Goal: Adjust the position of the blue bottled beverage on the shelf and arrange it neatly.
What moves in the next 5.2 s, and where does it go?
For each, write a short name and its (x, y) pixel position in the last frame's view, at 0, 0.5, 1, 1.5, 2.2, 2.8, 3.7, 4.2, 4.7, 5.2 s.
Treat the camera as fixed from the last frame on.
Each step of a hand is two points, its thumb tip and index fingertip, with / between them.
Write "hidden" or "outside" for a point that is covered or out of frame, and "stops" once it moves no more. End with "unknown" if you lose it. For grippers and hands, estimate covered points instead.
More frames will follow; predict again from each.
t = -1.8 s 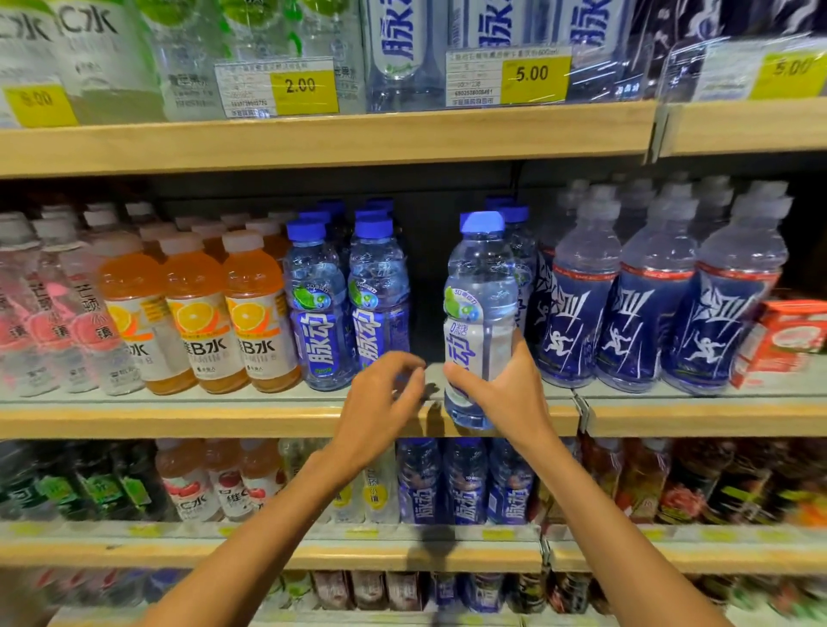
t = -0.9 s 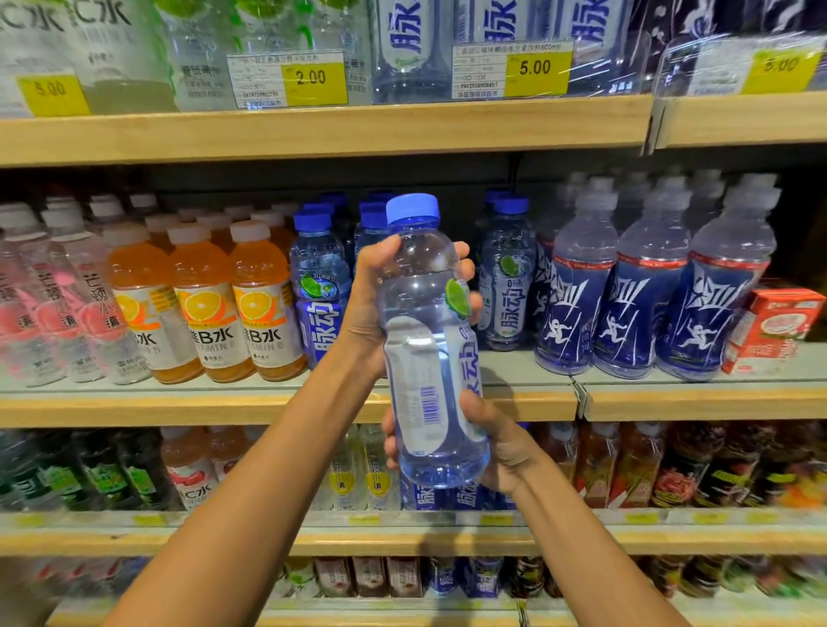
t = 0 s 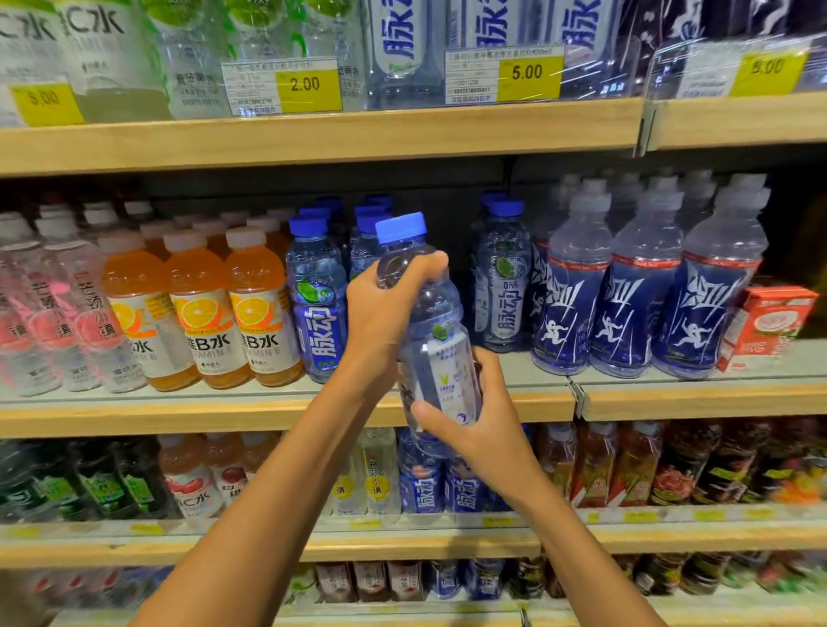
blue-capped Mizone bottle with white label: (433, 339) (421, 366) (475, 329) (522, 314) (516, 301) (511, 292) (504, 292) stops
blue-capped Mizone bottle with blue label: (367, 252) (367, 252) (367, 252) (367, 252) (367, 252) (367, 252) (340, 298) (294, 327) (269, 311) (293, 297)
left hand: (442, 263)/(437, 268) (405, 266)/(456, 272) (429, 278)/(459, 301) (465, 403)/(459, 381) (465, 410)/(459, 385) (457, 408)/(457, 383) (349, 414)/(353, 384) (323, 289)/(344, 285) (369, 251)/(358, 248) (339, 230)/(402, 235)
right hand: (410, 405)/(440, 351) (425, 415)/(387, 393) (444, 390)/(449, 364) (487, 353)/(513, 327) (493, 354)/(540, 331) (488, 334)/(542, 316) (357, 328)/(397, 315) (335, 365)/(367, 333) (315, 362)/(347, 323) (360, 338)/(326, 353)

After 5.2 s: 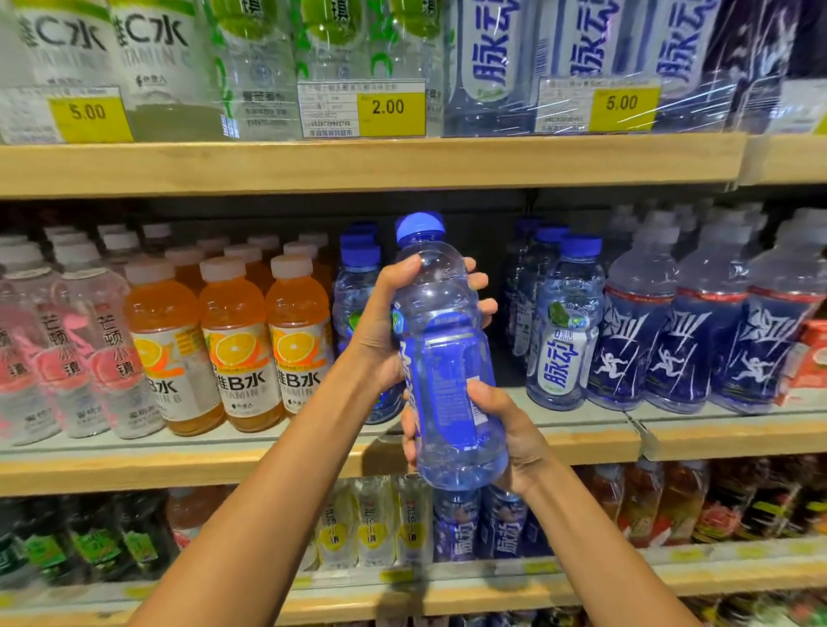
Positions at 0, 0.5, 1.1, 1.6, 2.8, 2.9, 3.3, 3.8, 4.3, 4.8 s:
blue-capped Mizone bottle with blue label: (443, 354) (457, 343) (450, 364) (460, 369) (488, 323) (486, 316) (491, 303) (501, 297) stops
blue-capped Mizone bottle with blue label: (410, 255) (410, 255) (410, 255) (410, 255) (410, 255) (410, 255) (410, 255) (417, 306) (422, 314) (471, 338)
left hand: (440, 266)/(486, 269) (465, 256)/(451, 273) (458, 278)/(471, 278) (446, 279)/(475, 292) (444, 450)/(437, 427) (444, 450)/(437, 428) (440, 449)/(433, 430) (420, 453)/(420, 424) (417, 458)/(419, 427) (423, 426)/(422, 417)
right hand: (449, 384)/(395, 398) (420, 392)/(458, 370) (473, 401)/(435, 383) (426, 422)/(448, 374) (475, 372)/(505, 357) (476, 363)/(501, 359) (493, 357)/(507, 352) (409, 354)/(436, 347) (405, 355)/(434, 340) (448, 353)/(469, 347)

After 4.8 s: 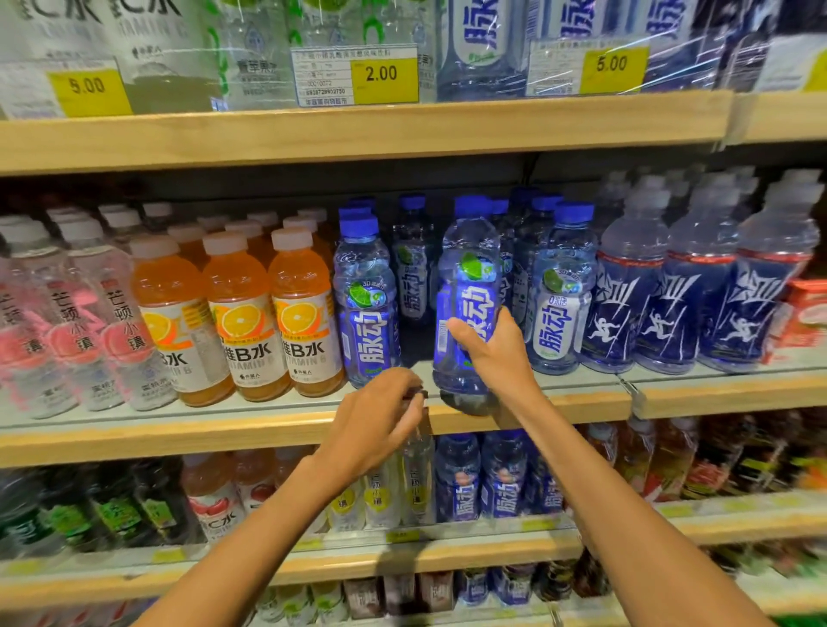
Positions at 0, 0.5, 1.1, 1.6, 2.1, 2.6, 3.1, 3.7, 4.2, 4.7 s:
blue-capped Mizone bottle with blue label: (468, 305) (460, 370) (479, 362) (494, 339) (481, 342) (480, 358) (501, 320) (506, 305) (496, 288) (491, 277)
left hand: (423, 390)/(422, 382) (489, 286)/(478, 291) (476, 264)/(510, 262) (480, 266)/(477, 273) (487, 262)/(488, 262) (471, 270)/(515, 269) (449, 373)/(445, 363) (450, 412)/(439, 391) (450, 411)/(440, 388) (411, 413)/(411, 391)
right hand: (447, 321)/(466, 315) (438, 413)/(454, 376) (488, 412)/(429, 394) (460, 398)/(490, 358) (518, 380)/(476, 362) (460, 416)/(450, 387) (462, 355)/(511, 325) (489, 365)/(530, 335) (486, 334)/(510, 324) (493, 329)/(507, 323)

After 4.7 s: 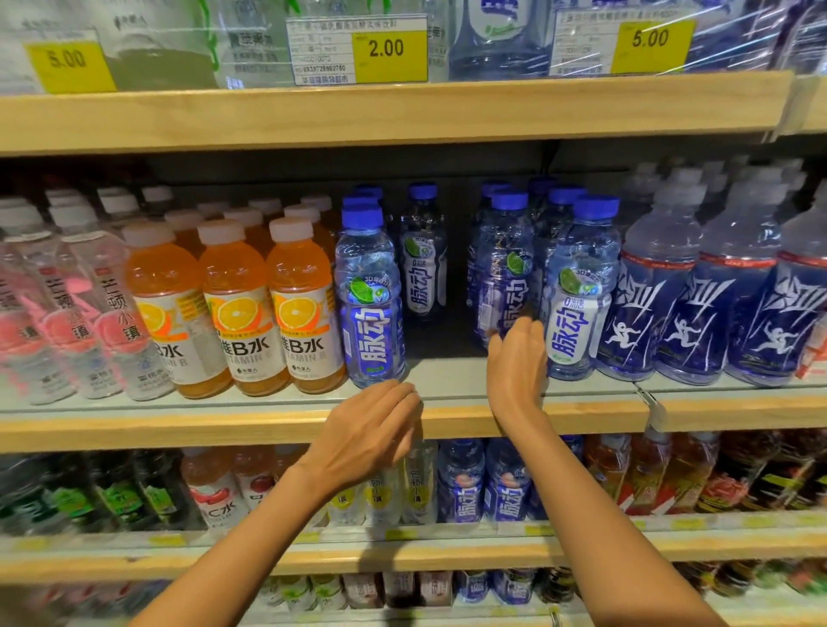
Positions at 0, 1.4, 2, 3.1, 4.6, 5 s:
blue-capped Mizone bottle with white label: (423, 255) (431, 270) (452, 320) (469, 363) (501, 345) (529, 313)
left hand: (412, 416)/(413, 393) (371, 419)/(365, 393) (377, 349)/(380, 345) (457, 258)/(513, 269) (463, 277)/(490, 295) (477, 413)/(465, 391)
right hand: (502, 330)/(517, 324) (404, 319)/(445, 302) (410, 380)/(448, 353) (482, 437)/(412, 418) (458, 399)/(487, 346) (485, 350)/(536, 326)

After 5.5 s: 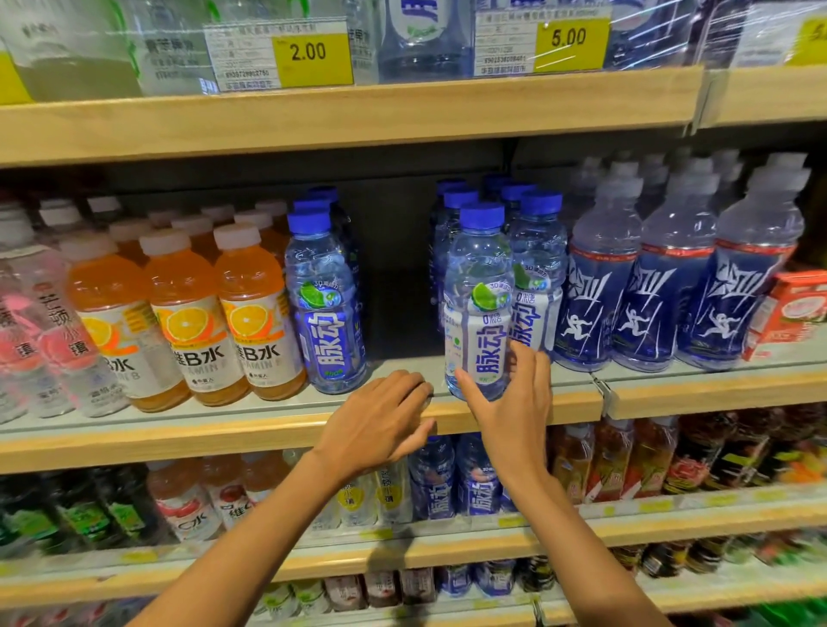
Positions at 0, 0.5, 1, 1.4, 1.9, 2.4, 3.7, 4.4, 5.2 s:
blue-capped Mizone bottle with blue label: (324, 304) (324, 304) (324, 304) (311, 303) (332, 316) (257, 373) (253, 367) (191, 392) (348, 322)
left hand: (433, 418)/(425, 392) (435, 419)/(427, 392) (337, 424)/(339, 409) (297, 431)/(307, 404) (300, 431)/(303, 403) (270, 269)/(296, 267) (276, 269)/(285, 264) (212, 272)/(295, 268) (333, 392)/(335, 385)
right hand: (460, 370)/(505, 344) (449, 355)/(494, 334) (434, 380)/(453, 363) (310, 336)/(361, 316) (319, 348)/(357, 324) (262, 422)/(298, 378) (254, 432)/(300, 387) (255, 447)/(257, 401) (334, 367)/(384, 338)

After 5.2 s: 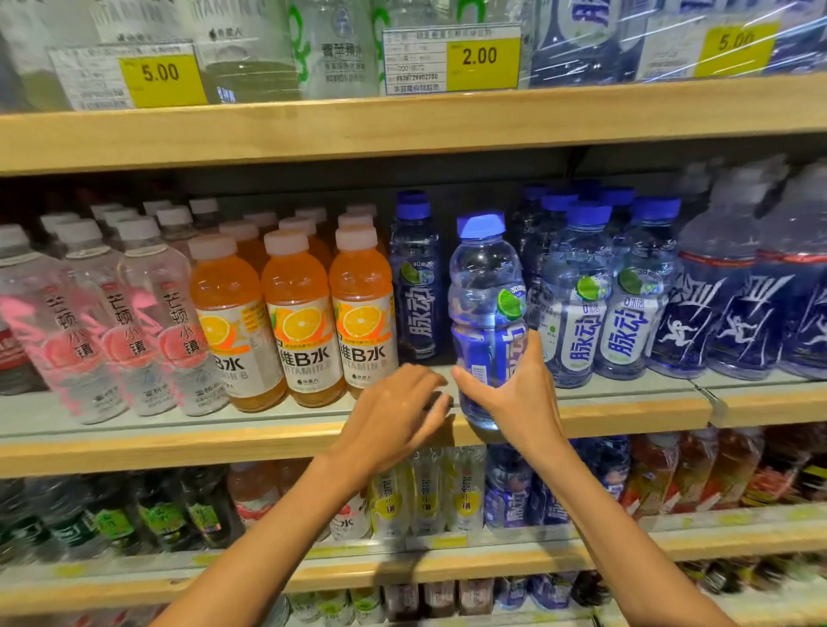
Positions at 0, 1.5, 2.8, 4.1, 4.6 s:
blue-capped Mizone bottle with blue label: (488, 323) (497, 274) stops
blue-capped Mizone bottle with blue label: (419, 284) (419, 284) (475, 315) (448, 395) (455, 373)
left hand: (447, 394)/(440, 387) (432, 424)/(429, 402) (432, 426)/(425, 408) (427, 287)/(493, 296) (471, 286)/(443, 285)
right hand: (448, 369)/(492, 341) (446, 341)/(469, 321) (437, 359)/(483, 339) (447, 452)/(391, 440) (415, 441)/(457, 396)

